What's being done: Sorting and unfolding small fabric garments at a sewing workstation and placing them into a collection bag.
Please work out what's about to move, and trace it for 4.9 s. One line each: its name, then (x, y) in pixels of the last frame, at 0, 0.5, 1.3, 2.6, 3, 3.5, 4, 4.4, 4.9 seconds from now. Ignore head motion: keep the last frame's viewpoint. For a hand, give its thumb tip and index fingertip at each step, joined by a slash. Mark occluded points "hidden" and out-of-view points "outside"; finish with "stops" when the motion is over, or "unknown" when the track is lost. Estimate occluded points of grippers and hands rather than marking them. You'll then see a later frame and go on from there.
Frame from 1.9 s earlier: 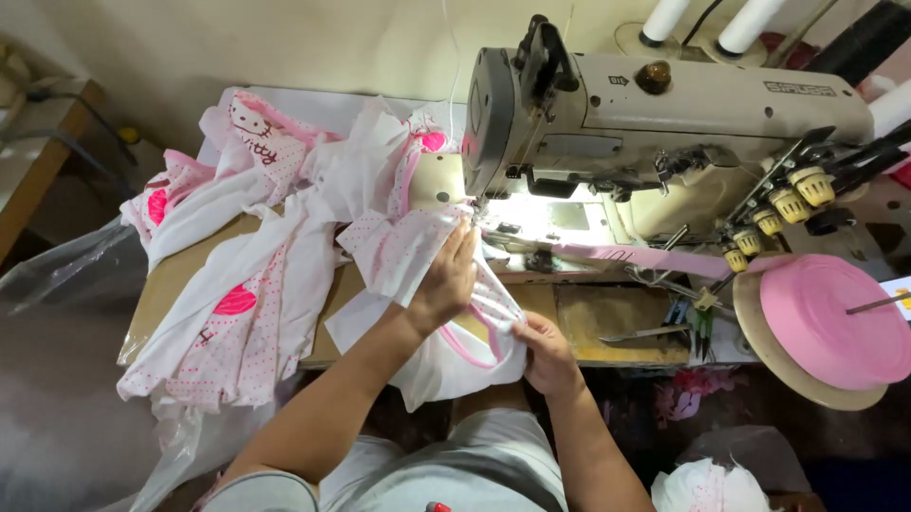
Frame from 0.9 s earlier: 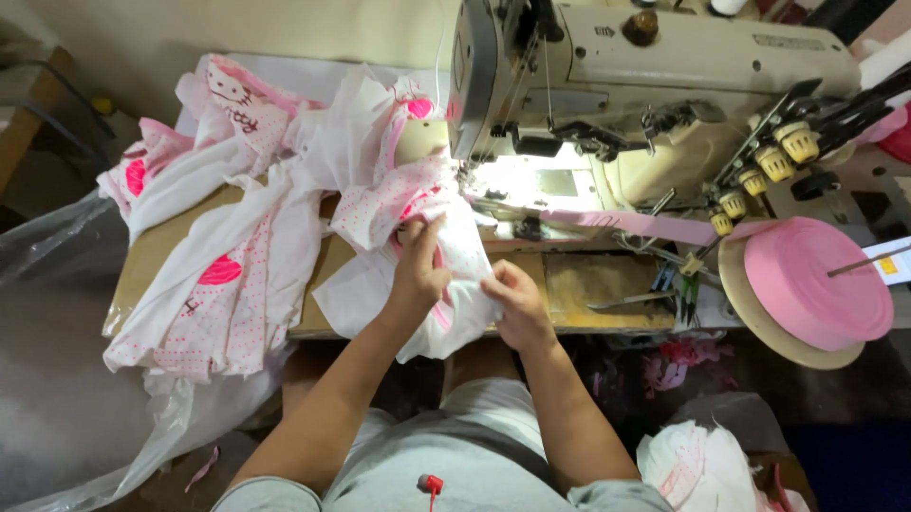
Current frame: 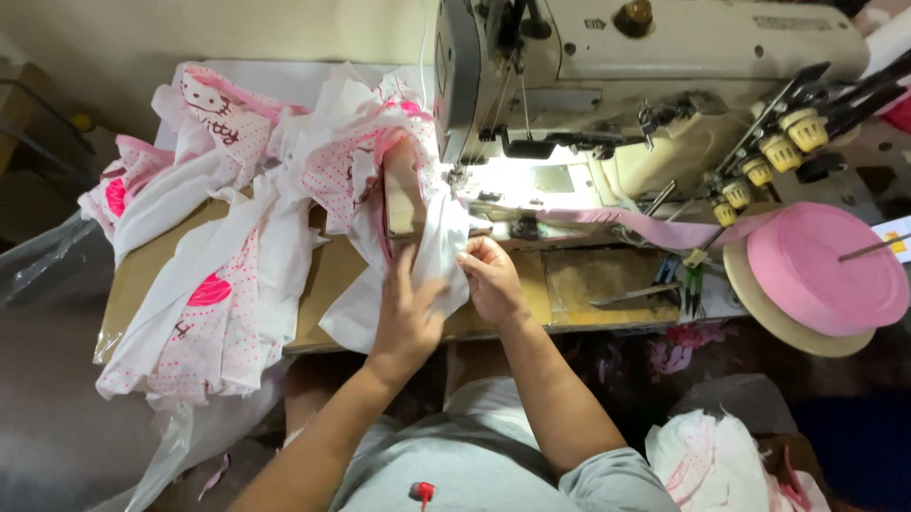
white and pink dotted garment with pink trim: (406, 235) (404, 263) (394, 192) (377, 168) stops
white and pink dotted garment with heart print: (211, 292) (211, 292) (211, 292) (273, 354) (274, 290) (283, 314) (318, 298) (326, 284) (314, 306)
left hand: (430, 305)/(441, 284) (379, 331)/(382, 329) (380, 158)/(373, 164) (197, 360)/(219, 321) (180, 257)/(184, 254) (256, 298)/(257, 269) (302, 230)/(315, 215) (286, 243)/(290, 235) (336, 280)/(335, 271)
right hand: (458, 254)/(464, 253) (466, 283)/(475, 277) (464, 225)/(461, 218) (315, 255)/(302, 237) (387, 332)/(383, 325) (374, 361)/(369, 345) (392, 371)/(396, 369) (393, 356)/(407, 361) (390, 380)/(404, 382)

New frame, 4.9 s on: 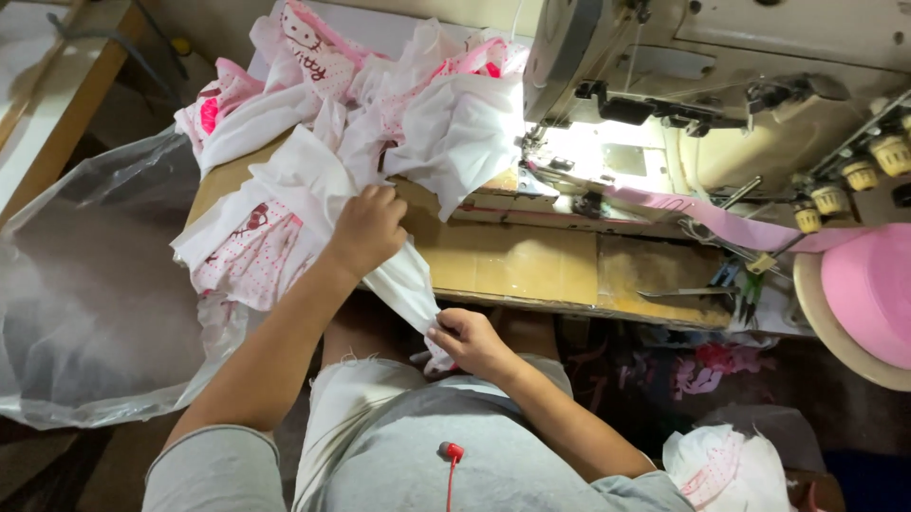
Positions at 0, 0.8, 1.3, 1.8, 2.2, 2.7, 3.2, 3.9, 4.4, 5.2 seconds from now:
white and pink dotted garment with heart print: (373, 249) (445, 235) (466, 233) (483, 197) (501, 166) (499, 204) (498, 211) (479, 146) (480, 124) (458, 198)
left hand: (396, 229)/(395, 220) (500, 192)/(521, 186) (505, 202)/(524, 177) (450, 237)/(457, 228) (456, 111)/(451, 73) (464, 275)/(473, 279) (468, 299)/(485, 280) (494, 132)/(504, 114) (504, 142)/(502, 133) (480, 252)/(496, 217)
right hand: (432, 332)/(445, 337) (506, 283)/(504, 284) (541, 283)/(543, 285) (531, 264)/(529, 269) (527, 239)/(525, 247) (514, 266)/(510, 247) (528, 220)/(525, 230) (529, 218)/(521, 226) (530, 207)/(534, 190) (482, 263)/(474, 253)

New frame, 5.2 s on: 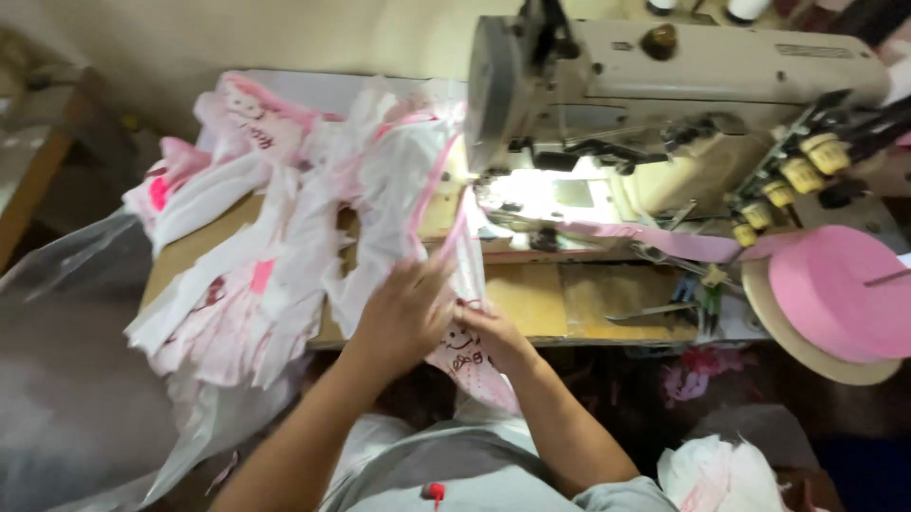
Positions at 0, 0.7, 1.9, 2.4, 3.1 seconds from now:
white and pink dotted garment with heart print: (413, 249) (321, 311) (441, 272) (432, 249) (433, 239)
left hand: (440, 299)/(451, 264) (383, 329)/(401, 316) (462, 236)/(460, 228) (465, 234)/(459, 201) (448, 316)/(449, 313)
right hand: (445, 308)/(437, 298) (396, 268)/(386, 253) (526, 289)/(527, 284) (488, 305)/(483, 294) (470, 289)/(474, 281)

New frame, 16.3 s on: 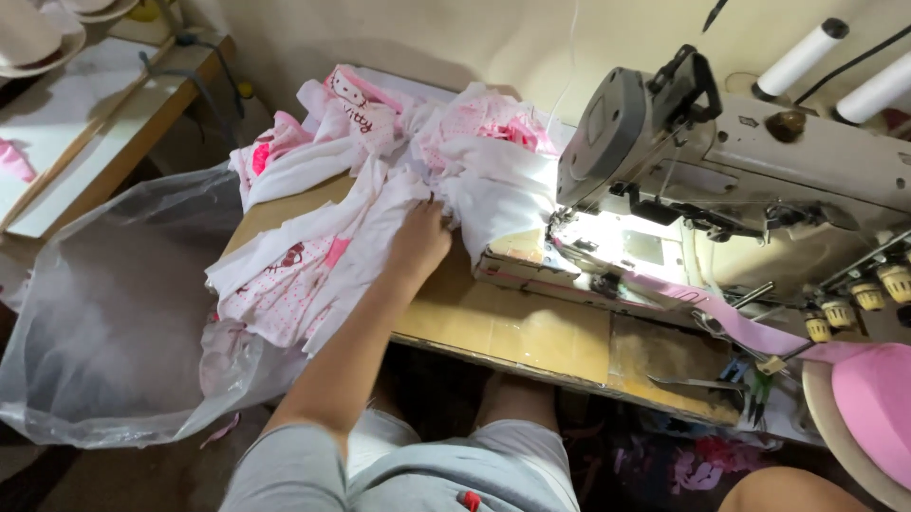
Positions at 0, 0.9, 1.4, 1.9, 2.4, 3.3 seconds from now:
white and pink printed garment panel: (320, 256) (345, 260) (344, 258) (349, 230) (357, 256) (473, 297)
left hand: (442, 230)/(442, 207) (361, 223)/(363, 217) (357, 225)/(364, 206) (337, 166)/(337, 143) (335, 209)/(349, 182) (514, 197)/(520, 181)

